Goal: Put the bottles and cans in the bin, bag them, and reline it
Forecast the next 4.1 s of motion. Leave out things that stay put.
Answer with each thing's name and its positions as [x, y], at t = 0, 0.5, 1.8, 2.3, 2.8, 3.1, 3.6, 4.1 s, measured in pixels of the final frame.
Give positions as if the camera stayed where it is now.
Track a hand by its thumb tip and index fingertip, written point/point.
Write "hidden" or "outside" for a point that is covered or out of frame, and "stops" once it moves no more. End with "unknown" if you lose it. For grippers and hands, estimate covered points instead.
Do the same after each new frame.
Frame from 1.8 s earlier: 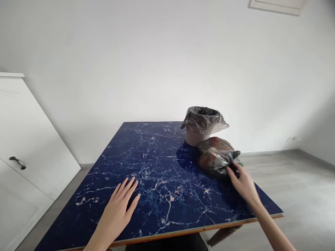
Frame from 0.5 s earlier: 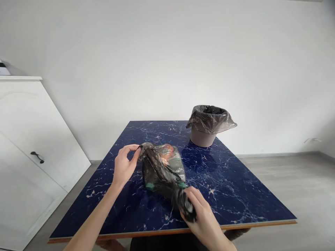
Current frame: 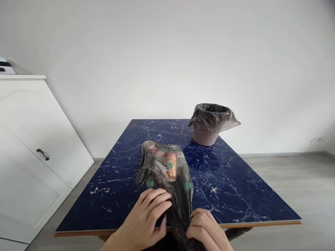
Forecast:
black translucent plastic bag: [167, 183] [157, 192] [154, 193] [152, 193] [150, 184] [151, 181] [154, 176] [170, 161]
clear plastic bottle with teal cap: [184, 172] [184, 172] [184, 172] [184, 172] [177, 176] [174, 177] [168, 180] [102, 168]
left hand: [160, 212]/[171, 209] [129, 228]/[139, 218] [164, 212]/[170, 208] unknown
right hand: [193, 244]/[186, 238] [171, 229]/[170, 213] [199, 179]/[196, 181] [186, 155]/[184, 157] [185, 155]/[184, 154] [190, 152]/[188, 154] [190, 153]/[189, 158] [205, 146]/[205, 153]

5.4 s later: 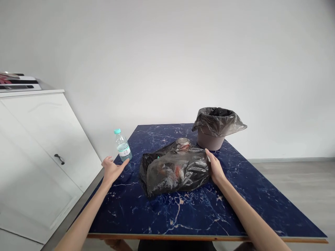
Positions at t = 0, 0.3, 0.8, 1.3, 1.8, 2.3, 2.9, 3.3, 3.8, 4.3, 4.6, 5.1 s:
black translucent plastic bag: [175, 169] [175, 169] [174, 171] [181, 164] [181, 169] [179, 171] [179, 172] [181, 172] [184, 178] [185, 180] stops
orange soda can: [175, 172] [175, 172] [170, 173] [168, 170] [148, 165] [115, 166] [117, 160] [125, 161] stops
clear plastic bottle with teal cap: hidden hidden hidden hidden hidden [166, 156] [166, 156] [166, 156] [166, 156] [170, 170] [154, 154] [137, 146]
left hand: [128, 158]/[117, 156] [145, 179]/[149, 178] [174, 181]/[173, 165] [164, 176]/[164, 161] [142, 176]/[138, 161] [119, 163]/[111, 157] [126, 160]/[111, 150] [162, 165]/[169, 154] [165, 163]/[164, 162] [165, 174]/[163, 165] [142, 152]/[141, 145] [141, 134]/[134, 138]
right hand: [205, 151]/[201, 153] [196, 157]/[197, 159] [193, 163]/[196, 166] [209, 151]/[207, 152] [212, 152]/[210, 151] [211, 154]/[210, 152] [211, 153]/[210, 152] [211, 153]/[209, 151] [217, 150]/[216, 150] unknown

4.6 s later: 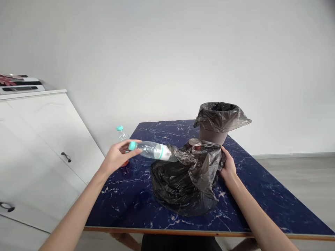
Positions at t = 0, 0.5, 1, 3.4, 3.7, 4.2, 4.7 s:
black translucent plastic bag: [186, 178] [185, 179] [186, 180] [185, 162] [183, 164] [187, 180] [188, 181]
clear plastic bottle with teal cap: [154, 151] [137, 143] [135, 142] stops
orange soda can: [195, 146] [195, 146] [195, 146] [188, 144] [166, 136] [138, 144] [133, 156]
left hand: [141, 149]/[140, 142] [140, 131]/[133, 136] [137, 131]/[129, 136] [186, 140]/[186, 136] [168, 137]/[169, 135] [132, 150]/[139, 138] [134, 158]/[139, 157]

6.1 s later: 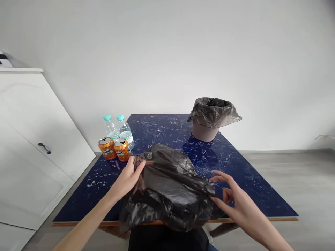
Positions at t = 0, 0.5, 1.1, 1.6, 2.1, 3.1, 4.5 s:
black translucent plastic bag: [166, 188] [167, 193] [163, 186] [164, 190] [167, 181] [163, 180] [206, 180]
left hand: [144, 163]/[140, 162] [162, 183]/[166, 166] [164, 165]/[163, 154] [131, 243]/[145, 193] [133, 167]/[132, 157] [143, 177]/[147, 167] [195, 202]/[199, 185]
right hand: [213, 194]/[213, 172] [181, 209]/[180, 186] [180, 181]/[183, 165] [197, 221]/[190, 187] [207, 190]/[201, 186] [192, 183]/[185, 168] unknown

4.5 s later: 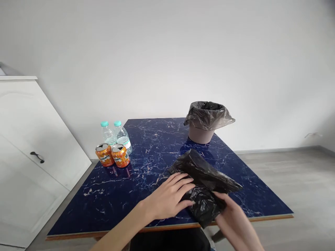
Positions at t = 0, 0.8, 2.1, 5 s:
black translucent plastic bag: [204, 183] [217, 176] [236, 170] [236, 170]
small mauve bin with black liner: [205, 122] [205, 122] [200, 124] [168, 153]
left hand: [195, 206]/[198, 188] [163, 166]/[167, 165] [162, 171]/[165, 171] [154, 168]/[144, 147]

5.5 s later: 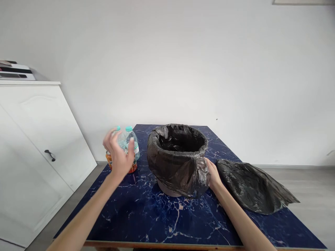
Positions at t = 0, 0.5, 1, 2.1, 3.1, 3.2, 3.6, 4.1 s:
clear plastic bottle with teal cap: [132, 144] [132, 144] [132, 145] [135, 105] [180, 141] [179, 143] [187, 147] [187, 147]
left hand: [134, 141]/[124, 133] [136, 121]/[132, 117] [148, 129]/[147, 129] [127, 87]/[127, 88] [195, 136]/[189, 137] [194, 142]/[188, 139] [173, 117]/[172, 115] [123, 131]/[120, 128]
right hand: [202, 157]/[200, 161] [201, 157]/[198, 161] [200, 157]/[197, 160] [207, 149]/[203, 153] [191, 118]/[183, 126] [191, 118]/[183, 126] [191, 122]/[186, 122] [183, 127]/[179, 124]

